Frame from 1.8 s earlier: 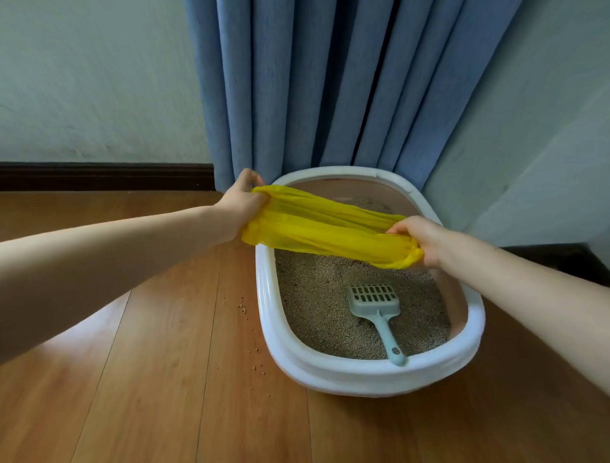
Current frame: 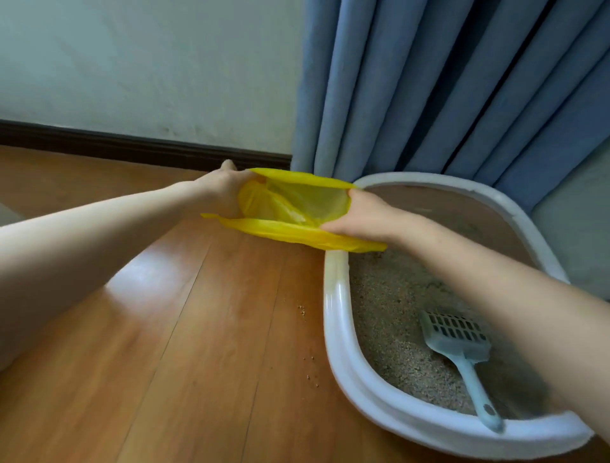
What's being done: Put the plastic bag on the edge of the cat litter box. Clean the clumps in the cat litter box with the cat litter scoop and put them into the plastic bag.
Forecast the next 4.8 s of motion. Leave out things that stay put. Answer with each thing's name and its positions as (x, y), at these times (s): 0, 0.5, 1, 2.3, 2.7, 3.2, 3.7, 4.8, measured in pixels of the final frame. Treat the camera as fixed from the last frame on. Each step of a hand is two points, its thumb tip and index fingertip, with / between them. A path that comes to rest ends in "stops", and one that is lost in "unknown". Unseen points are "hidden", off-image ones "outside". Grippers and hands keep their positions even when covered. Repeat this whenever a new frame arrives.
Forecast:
yellow plastic bag: (294, 210) (253, 238) (253, 243) (261, 259) (265, 245) stops
light blue litter scoop: (459, 348) (459, 348) (459, 348) (459, 348) (459, 348) (463, 340) (531, 317) (414, 333)
right hand: (312, 227)/(332, 201) (303, 252)/(297, 210) (288, 248)/(296, 221) (319, 221)/(326, 228) (420, 308)/(440, 294) (477, 373)/(475, 312) (556, 289)/(571, 298) (418, 330)/(431, 350)

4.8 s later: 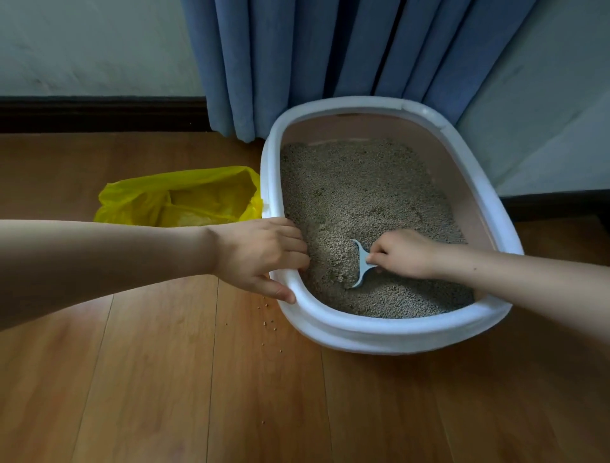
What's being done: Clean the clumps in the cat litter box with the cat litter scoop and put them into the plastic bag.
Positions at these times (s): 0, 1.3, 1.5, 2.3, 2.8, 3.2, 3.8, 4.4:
light blue litter scoop: (360, 262) (359, 211) (361, 207) (370, 257) (338, 268) (349, 247) (363, 223) (354, 225)
left hand: (301, 295)/(299, 267) (295, 255)/(302, 224) (293, 256)/(302, 224) (292, 256)/(296, 230) (292, 254)/(296, 227) (291, 255)/(305, 211) (293, 257)/(305, 215) (249, 209)/(256, 178)
right hand: (363, 258)/(377, 273) (388, 222)/(388, 246) (387, 220)/(388, 244) (386, 236)/(410, 242) (347, 263)/(361, 278) (379, 245)/(386, 265) (393, 226)/(403, 251) (384, 226)/(399, 252)

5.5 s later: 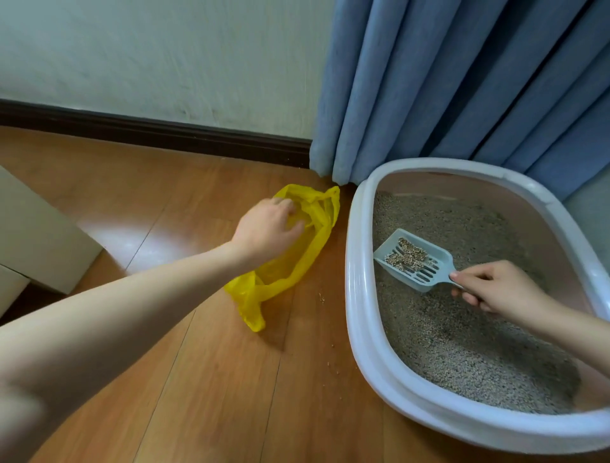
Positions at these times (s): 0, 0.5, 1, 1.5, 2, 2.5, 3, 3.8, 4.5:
yellow plastic bag: (291, 253) (284, 241) (328, 229) (396, 211) (387, 247) (385, 253) (372, 252) (359, 251) (388, 227)
light blue litter scoop: (419, 262) (427, 263) (460, 250) (507, 247) (481, 212) (414, 207) (485, 204) (433, 217) (511, 162)
left hand: (304, 221)/(290, 216) (254, 228)/(248, 227) unknown
right hand: (449, 273)/(452, 297) (459, 276)/(459, 299) (492, 265)/(489, 287) (541, 265)/(534, 287) (522, 221)/(529, 249) (492, 239)/(487, 244) (525, 208)/(542, 241) (392, 248)/(400, 256) (449, 232)/(480, 220)

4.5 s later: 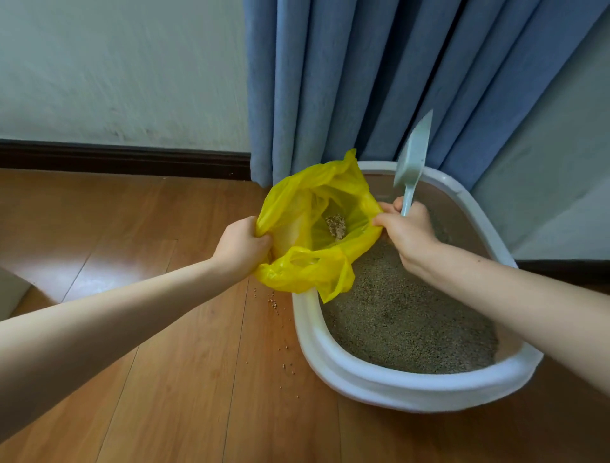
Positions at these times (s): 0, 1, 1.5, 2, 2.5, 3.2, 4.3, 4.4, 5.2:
yellow plastic bag: (317, 227) (307, 251) (290, 251) (279, 231) (277, 224) (279, 225) (279, 225) (277, 224) (274, 223)
light blue litter scoop: (413, 160) (396, 182) (390, 193) (384, 205) (388, 207) (464, 281) (358, 283) (359, 284) (382, 293)
right hand: (375, 226)/(396, 212) (367, 251)/(386, 234) (352, 251)/(380, 240) (343, 260)/(372, 249) (364, 253)/(378, 254) (483, 269)/(504, 280) (362, 281)/(368, 298) (364, 279)/(372, 300) (410, 300)/(418, 322)

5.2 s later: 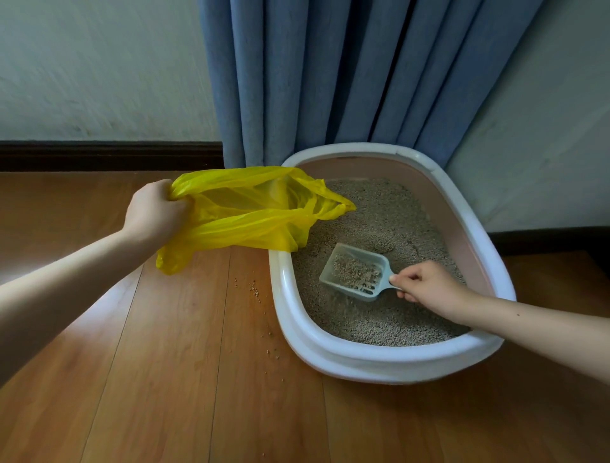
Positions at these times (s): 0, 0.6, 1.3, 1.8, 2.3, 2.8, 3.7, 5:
yellow plastic bag: (248, 210) (249, 210) (252, 211) (249, 210) (249, 211) (249, 211) (237, 220) (247, 214)
light blue litter scoop: (360, 273) (427, 238) (357, 244) (361, 263) (373, 262) (364, 267) (277, 182) (333, 156)
left hand: (182, 200)/(187, 197) (182, 200)/(187, 197) (183, 201)/(187, 200) (184, 200)/(188, 198) (182, 201)/(186, 199) (182, 198)/(186, 195) (171, 193)/(182, 194) (166, 195)/(176, 207)
right hand: (388, 277)/(395, 298) (451, 228)/(465, 238) (362, 240)/(375, 250) (378, 259)/(388, 273) (400, 262)/(411, 280) (394, 265)/(409, 283) (304, 176)/(314, 188) (360, 176)/(357, 189)

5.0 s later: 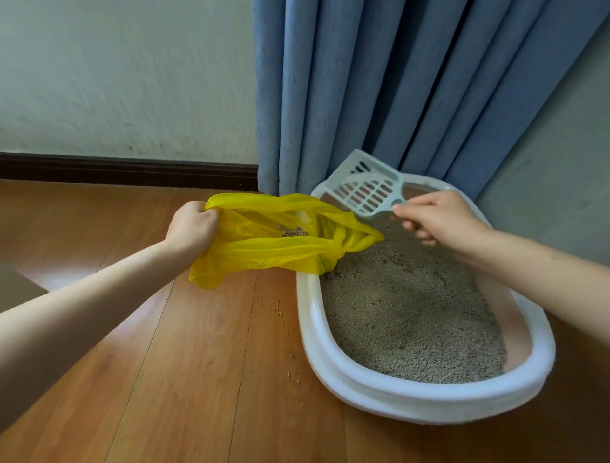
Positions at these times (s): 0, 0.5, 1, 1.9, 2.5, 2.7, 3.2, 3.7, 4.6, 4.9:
yellow plastic bag: (279, 235) (279, 234) (280, 234) (284, 234) (280, 234) (279, 233) (279, 233) (282, 235) (268, 241) (273, 240)
light blue litter scoop: (368, 186) (468, 280) (403, 254) (358, 288) (404, 280) (406, 277) (405, 270) (414, 245) (310, 213) (301, 207)
right hand: (394, 206)/(390, 219) (495, 273)/(499, 273) (410, 256)/(418, 263) (361, 292)/(361, 297) (432, 293)/(424, 295) (429, 295)/(425, 295) (428, 286)/(423, 288) (436, 258)/(431, 258) (336, 213)/(338, 212) (354, 227)/(355, 221)

